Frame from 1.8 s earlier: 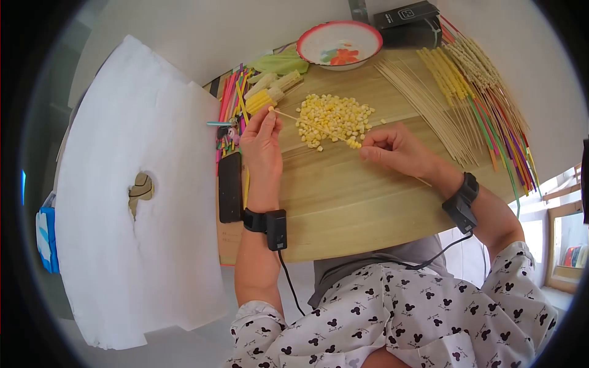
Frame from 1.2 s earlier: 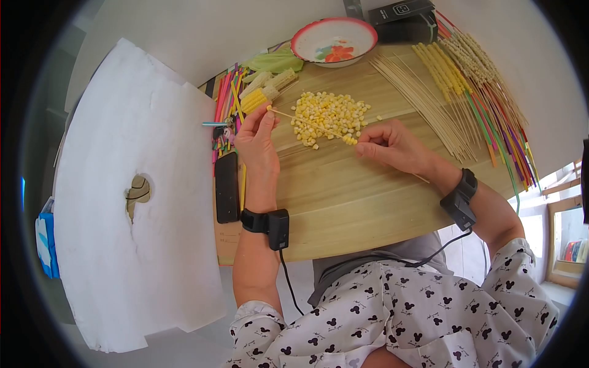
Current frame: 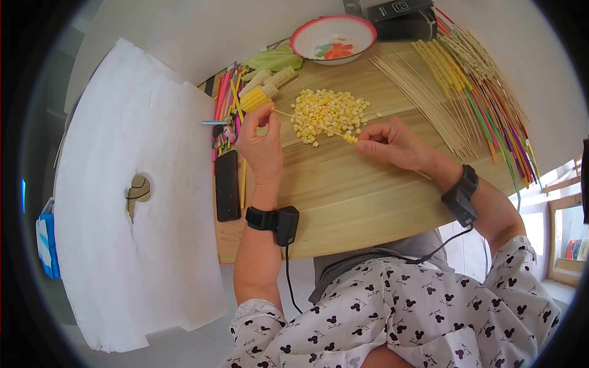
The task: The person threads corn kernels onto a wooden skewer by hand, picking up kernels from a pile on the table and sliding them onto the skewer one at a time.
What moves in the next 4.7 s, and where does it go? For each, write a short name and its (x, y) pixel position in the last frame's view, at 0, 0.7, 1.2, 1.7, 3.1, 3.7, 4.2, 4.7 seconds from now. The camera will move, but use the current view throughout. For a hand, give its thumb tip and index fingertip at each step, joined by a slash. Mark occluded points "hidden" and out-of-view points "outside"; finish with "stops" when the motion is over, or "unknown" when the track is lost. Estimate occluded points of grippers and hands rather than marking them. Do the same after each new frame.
wooden skewer with corn kernels: (348, 138) (348, 136) (354, 131) (369, 100) (363, 112) (357, 123) (352, 135) (350, 136)
yellow corn kernel: (272, 109) (294, 112) (347, 128) hidden hidden hidden hidden hidden
yellow corn kernel: hidden hidden hidden hidden hidden (290, 106) (273, 103) (268, 104)
left hand: (273, 116)/(270, 107) (295, 119)/(291, 107) (343, 138)/(345, 125) (349, 137)/(350, 118) (348, 146)/(345, 140) (291, 112)/(292, 105) (269, 110)/(270, 100) (261, 111)/(264, 100)
right hand: (360, 148)/(367, 155) (361, 145)/(368, 152) (363, 140)/(367, 147) (374, 109)/(374, 119) (371, 121)/(371, 128) (366, 133)/(369, 141) (364, 145)/(370, 154) (362, 146)/(367, 155)

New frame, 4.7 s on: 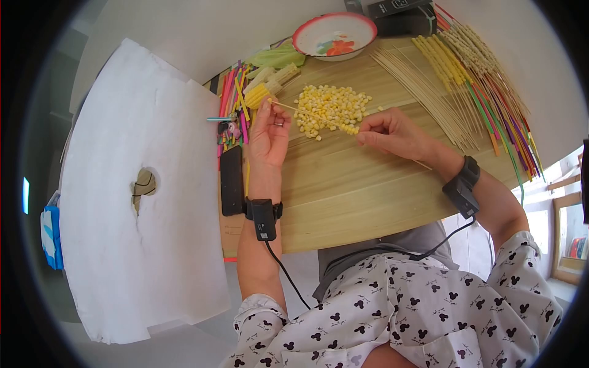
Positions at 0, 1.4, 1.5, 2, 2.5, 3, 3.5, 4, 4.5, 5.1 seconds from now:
wooden skewer with corn kernels: (349, 129) (347, 128) (348, 128) (349, 128) (350, 127) (351, 127) (352, 126) (353, 126) (363, 109) (364, 107)
yellow corn kernel: (270, 99) (269, 99) (269, 99) (272, 99) (273, 99) (273, 101) (286, 103) (338, 120) hidden hidden
left hand: (264, 106)/(266, 96) (263, 108)/(264, 98) (264, 108)/(264, 97) (268, 107)/(266, 96) (266, 105)/(268, 96) (267, 106)/(270, 98) (280, 107)/(284, 102) (330, 123)/(333, 116) (345, 123)/(345, 117) (357, 134)/(356, 130)
right hand: (361, 138)/(366, 147) (360, 137)/(365, 146) (361, 138)/(366, 146) (362, 138)/(368, 146) (362, 136)/(368, 145) (364, 135)/(369, 144) (365, 133)/(372, 143) (365, 135)/(373, 144) (370, 112)/(370, 122) (372, 116)/(371, 125)

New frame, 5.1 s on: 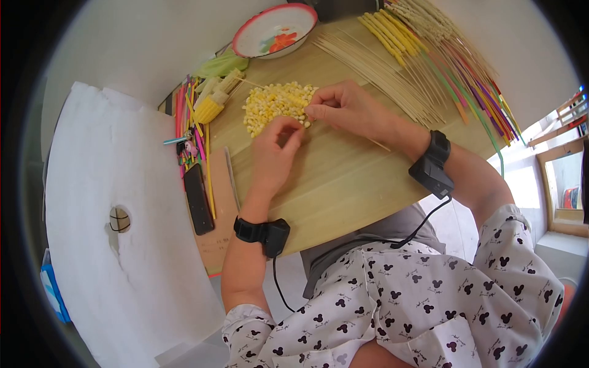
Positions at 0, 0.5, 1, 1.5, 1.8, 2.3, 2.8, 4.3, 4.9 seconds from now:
wooden skewer with corn kernels: (300, 103) (290, 128) (292, 130) (291, 131) (292, 130) (291, 130) (292, 127) (301, 103) (299, 114)
yellow corn kernel: hidden (224, 116) (223, 117) (224, 117) (225, 117) (224, 117) (240, 115) hidden hidden
left hand: (301, 132)/(299, 128) (225, 122)/(221, 113) (225, 123)/(219, 114) (225, 122)/(220, 115) (225, 121)/(220, 114) (225, 122)/(220, 115) (242, 121)/(237, 112) (298, 132)/(297, 129) (284, 131)/(281, 126)
right hand: (310, 111)/(312, 120) (305, 136)/(313, 143) (305, 138)/(314, 143) (305, 138)/(315, 145) (306, 137)/(317, 144) (304, 138)/(315, 144) (305, 134)/(316, 140) (310, 110)/(317, 119) (310, 124)/(316, 128)

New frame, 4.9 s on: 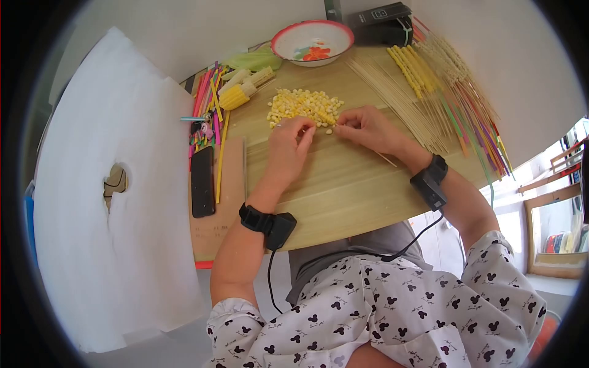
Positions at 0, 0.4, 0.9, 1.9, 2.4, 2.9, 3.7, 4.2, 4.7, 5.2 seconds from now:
wooden skewer with corn kernels: (329, 120) (332, 110) (339, 111) (338, 116) (328, 125) (322, 130) (322, 129) (318, 131) stops
yellow corn kernel: hidden hidden hidden (280, 111) (261, 107) (257, 107) (258, 108) (255, 107) (255, 108) (251, 105)
left hand: (312, 131)/(310, 126) (268, 112)/(268, 109) (277, 118)/(276, 112) (278, 118)/(277, 110) (260, 111)/(260, 104) (256, 111)/(256, 106) (257, 113)/(257, 108) (255, 112)/(254, 108) (255, 113)/(254, 110) (245, 109)/(248, 104)
right hand: (337, 130)/(341, 135) (342, 123)/(345, 125) (347, 125)/(350, 122) (349, 121)/(348, 120) (339, 130)/(342, 132) (334, 136)/(337, 139) (334, 135)/(338, 138) (330, 137)/(335, 140) stops

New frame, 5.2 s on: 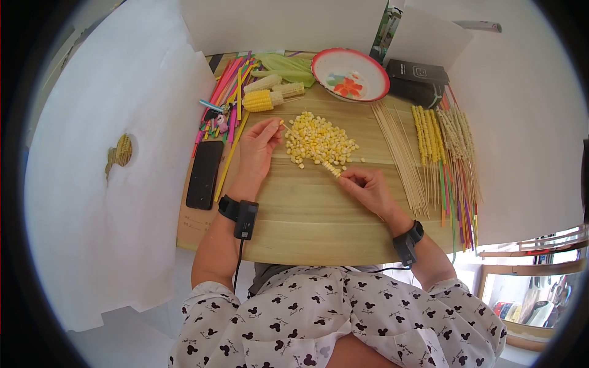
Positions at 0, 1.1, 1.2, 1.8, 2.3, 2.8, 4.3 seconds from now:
wooden skewer with corn kernels: (333, 170) (336, 165) (336, 166) (346, 162) (344, 164) (341, 166) (334, 172)
yellow corn kernel: (282, 122) (321, 152) (326, 156) hidden hidden hidden hidden
yellow corn kernel: hidden hidden hidden (304, 164) (303, 166) hidden (282, 126)
left hand: (275, 124)/(278, 119) (314, 150)/(317, 147) (320, 155)/(322, 152) (297, 138)/(297, 134) (302, 167)/(301, 162) (303, 170)/(299, 166) (280, 129)/(280, 124)
right hand: (342, 181)/(343, 183) (345, 177)/(347, 177) (345, 179)/(346, 178) (350, 172)/(351, 173) (351, 173)/(350, 175) (350, 175)/(350, 177) (344, 183)/(346, 186)

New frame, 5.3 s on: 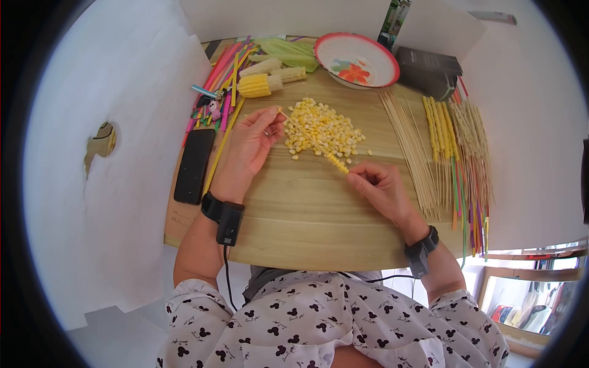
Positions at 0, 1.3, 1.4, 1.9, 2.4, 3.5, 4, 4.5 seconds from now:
wooden skewer with corn kernels: (340, 166) (348, 155) (348, 156) (344, 159) (340, 164) stops
left hand: (271, 110)/(277, 110) (276, 125)/(276, 119) (275, 132)/(275, 124) (286, 136)/(284, 131) (268, 113)/(275, 106) (269, 112)/(273, 103) stops

